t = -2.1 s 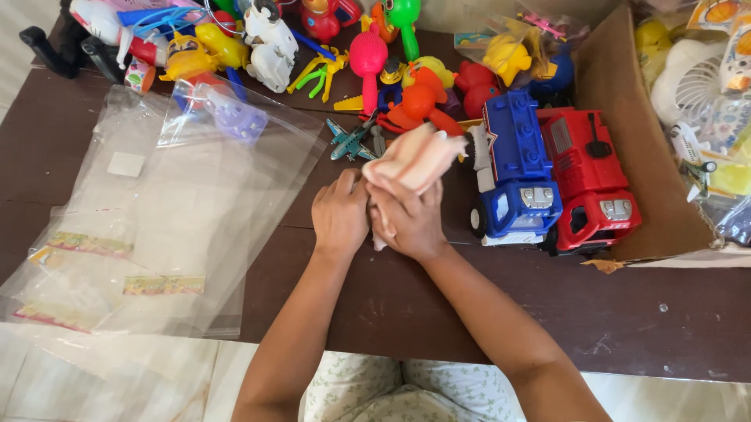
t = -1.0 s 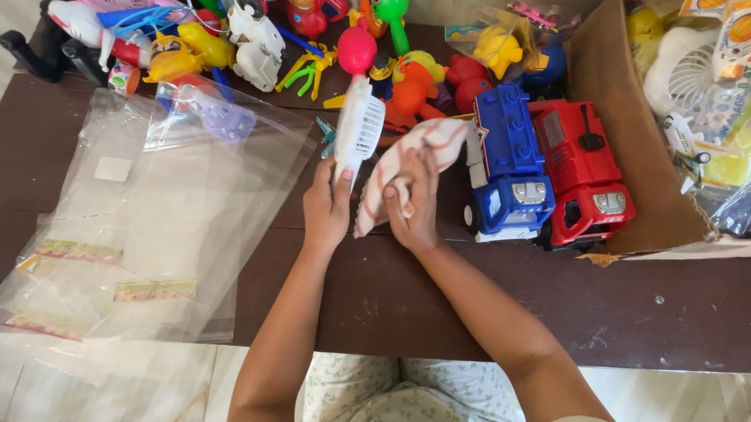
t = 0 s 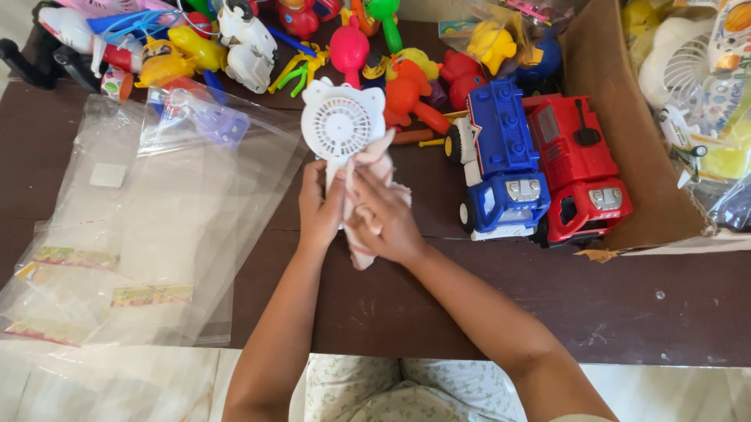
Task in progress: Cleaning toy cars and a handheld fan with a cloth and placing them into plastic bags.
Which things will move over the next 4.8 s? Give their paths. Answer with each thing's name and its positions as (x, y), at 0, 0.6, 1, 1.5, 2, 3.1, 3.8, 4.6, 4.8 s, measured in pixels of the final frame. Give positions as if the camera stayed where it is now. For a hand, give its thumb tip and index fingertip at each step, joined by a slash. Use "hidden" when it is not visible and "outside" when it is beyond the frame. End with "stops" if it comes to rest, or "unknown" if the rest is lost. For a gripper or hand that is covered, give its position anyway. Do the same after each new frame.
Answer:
white handheld fan: (341, 131) (327, 130) (315, 132) (293, 133) (308, 131) (408, 124) (395, 129) (433, 135) (464, 117)
pink striped cloth: (372, 193) (362, 201) (357, 207) (355, 208) (357, 209) (374, 205) (373, 208) (375, 206) (379, 198)
small clear plastic bag: (217, 159) (217, 159) (217, 159) (217, 159) (217, 159) (217, 159) (226, 151) (293, 137) (327, 149)
left hand: (343, 170)/(336, 162) (318, 169)/(338, 174) (300, 168)/(328, 171) (282, 167)/(307, 165) (331, 171)/(331, 169) (328, 162)/(324, 154) (290, 169)/(287, 151) (343, 169)/(350, 161) (368, 176)/(374, 170)
right hand: (354, 216)/(350, 174) (346, 230)/(337, 192) (341, 235)/(332, 202) (337, 238)/(329, 208) (349, 226)/(337, 193) (382, 192)/(389, 159) (375, 188)/(385, 167) (389, 174)/(386, 169) (405, 147)/(399, 133)

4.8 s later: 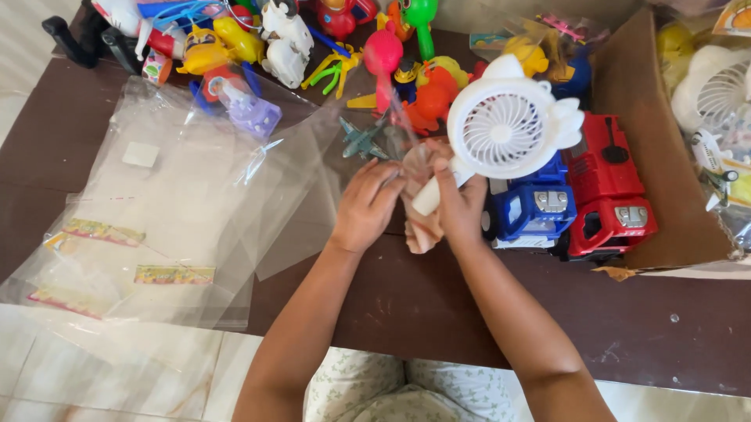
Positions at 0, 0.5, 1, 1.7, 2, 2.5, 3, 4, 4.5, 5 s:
white handheld fan: (499, 135) (473, 120) (474, 135) (545, 106) (563, 116) (463, 132) (446, 194) (460, 176) (444, 200) (452, 178)
small clear plastic bag: (370, 152) (386, 168) (392, 179) (398, 156) (402, 136) (385, 142) (383, 129) (376, 134) stops
left hand: (400, 183)/(406, 178) (418, 199)/(420, 205) (430, 220)/(432, 231) (438, 245)/(426, 225) (391, 189)/(442, 195) (400, 193)/(374, 156) (374, 175)/(373, 178) (347, 163)/(352, 181) (359, 166)/(361, 185) (367, 172)/(366, 191)
right hand: (438, 158)/(433, 144) (441, 163)/(452, 152) (446, 178)/(457, 147) (492, 144)/(486, 131) (497, 151)/(506, 120) (446, 185)/(461, 167) (489, 229)/(486, 193) (492, 218)/(493, 182) (485, 220)/(475, 206) (492, 197)/(483, 186)

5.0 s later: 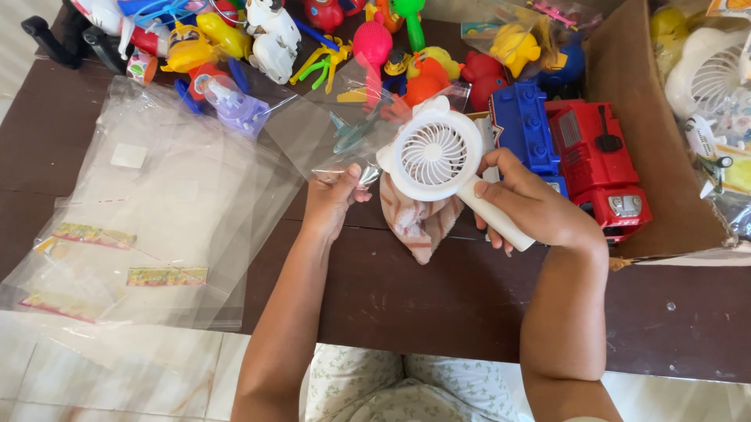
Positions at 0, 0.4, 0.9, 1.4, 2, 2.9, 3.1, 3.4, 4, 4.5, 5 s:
white handheld fan: (444, 166) (432, 176) (422, 175) (397, 169) (397, 178) (402, 169) (406, 171) (403, 171) (417, 168) (411, 183) (388, 185)
small clear plastic bag: (364, 123) (377, 129) (382, 136) (370, 119) (386, 123) (402, 117) (411, 110) (422, 107) (346, 99) (335, 101) (346, 96)
left hand: (358, 163)/(358, 183) (373, 168)/(374, 190) (390, 187)/(387, 201) (361, 169)/(385, 236) (368, 185)/(350, 125) (354, 189)/(336, 153) (341, 205)/(290, 145) (368, 210)/(351, 131) (280, 125)/(295, 121) (333, 158)/(287, 132) (329, 149)/(301, 130)
right hand: (485, 184)/(476, 173) (467, 197)/(462, 185) (461, 202)/(458, 182) (429, 215)/(434, 179) (435, 202)/(431, 185) (444, 205)/(428, 165) (451, 204)/(434, 166) (449, 204)/(431, 167) (461, 200)/(445, 165) (457, 213)/(442, 171) (439, 217)/(428, 176)

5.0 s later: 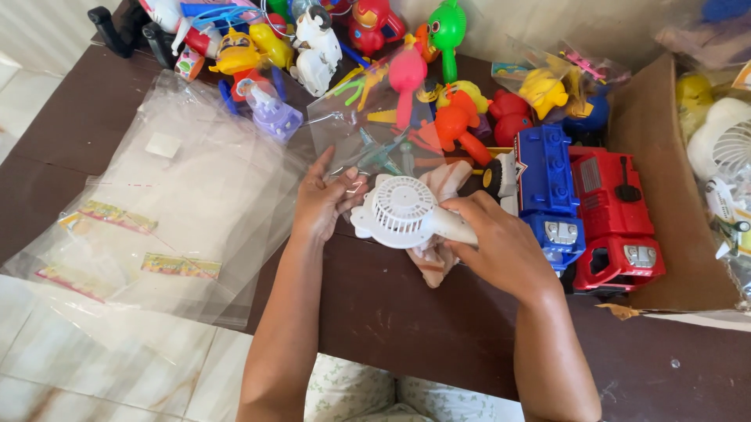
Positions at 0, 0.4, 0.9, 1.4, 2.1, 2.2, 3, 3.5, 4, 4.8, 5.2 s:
white handheld fan: (407, 213) (422, 187) (413, 188) (403, 180) (433, 137) (434, 136) (397, 145) (441, 124) (492, 104) (425, 108) (403, 127)
small clear plastic bag: (375, 127) (375, 132) (377, 135) (388, 133) (417, 121) (418, 124) (397, 128) (434, 117) (480, 135) (424, 157) (408, 173)
left hand: (353, 173)/(328, 152) (351, 172)/(335, 153) (324, 159)/(351, 157) (374, 181)/(373, 168) (405, 210)/(399, 212) (410, 218)/(405, 218) (413, 200)/(423, 169) (384, 175)/(337, 142) (445, 225)/(437, 223) (369, 162)/(369, 157) (363, 166)/(386, 162)
right hand: (452, 250)/(446, 210) (454, 230)/(458, 191) (446, 230)/(449, 191) (432, 227)/(440, 190) (431, 206)/(457, 167) (432, 204)/(461, 168) (404, 213)/(417, 175) (423, 199)/(458, 157) (461, 167)/(503, 138) (422, 149)/(442, 121) (404, 172)/(411, 144)

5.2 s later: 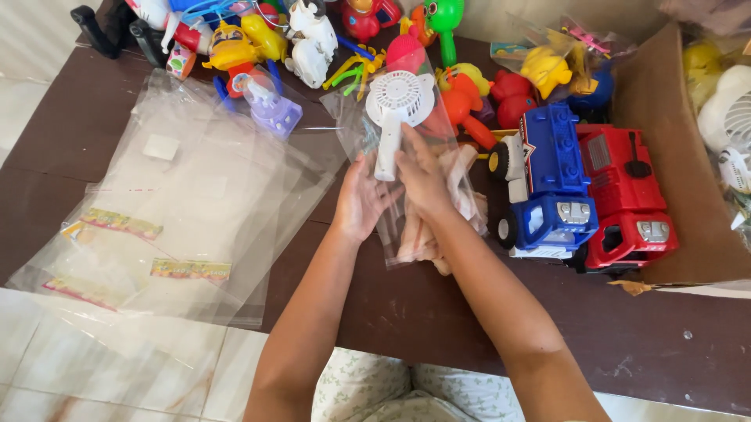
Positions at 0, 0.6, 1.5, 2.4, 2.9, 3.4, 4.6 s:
white handheld fan: (398, 111) (390, 115) (390, 117) (411, 92) (418, 187) (440, 196) (429, 201)
small clear plastic bag: (405, 158) (395, 164) (389, 152) (396, 66) (415, 116) (448, 128) (431, 183)
left hand: (358, 154)/(382, 148) (345, 158)/(357, 149) (322, 156)/(316, 142) (322, 87)/(314, 86) (316, 93)/(305, 111) (352, 116)/(366, 131) (387, 199)/(373, 151)
right hand: (401, 158)/(407, 129) (483, 195)/(482, 189) (468, 168)/(470, 165) (504, 5)/(508, 2) (556, 60)/(558, 63) (579, 96)/(579, 98) (537, 155)/(517, 131)

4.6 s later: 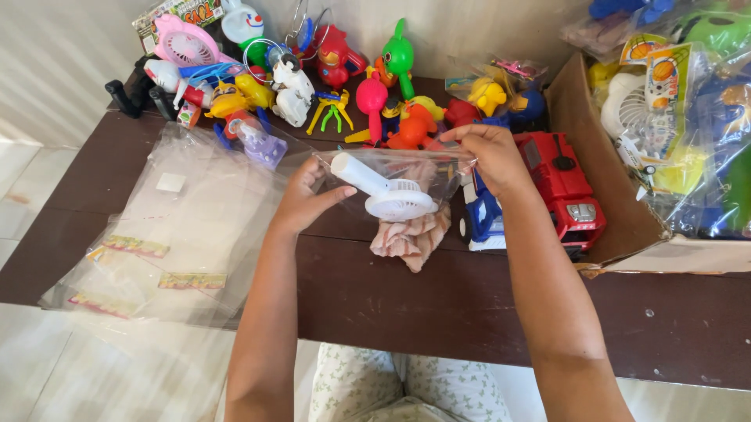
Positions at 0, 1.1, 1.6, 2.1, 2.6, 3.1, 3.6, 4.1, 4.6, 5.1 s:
white handheld fan: (390, 196) (355, 190) (386, 178) (526, 132) (532, 139) (525, 141) stops
pink striped cloth: (411, 232) (411, 232) (411, 232) (411, 232) (411, 232) (411, 232) (407, 195) (397, 189) (385, 193) (393, 199)
small clear plastic bag: (390, 182) (362, 175) (379, 175) (530, 122) (529, 130) (523, 132) stops
large clear plastic bag: (227, 225) (227, 225) (227, 225) (227, 225) (227, 225) (227, 225) (227, 225) (227, 225) (233, 210) (225, 215)
left hand: (354, 194)/(341, 161) (305, 164)/(308, 175) (315, 159)/(333, 166) (325, 163)/(336, 163) (330, 167)/(337, 165) (357, 183)/(358, 167) (401, 209)/(409, 188) (384, 205)/(393, 188) (304, 204)/(276, 185) (360, 179)/(352, 153)
right hand: (462, 149)/(445, 134) (376, 186)/(380, 164) (416, 163)/(416, 156) (575, 148)/(584, 156) (578, 141)/(576, 136) (574, 152)/(580, 141) (535, 167)/(549, 136) (395, 236)/(393, 201) (399, 232)/(396, 200) (396, 199)/(408, 175)

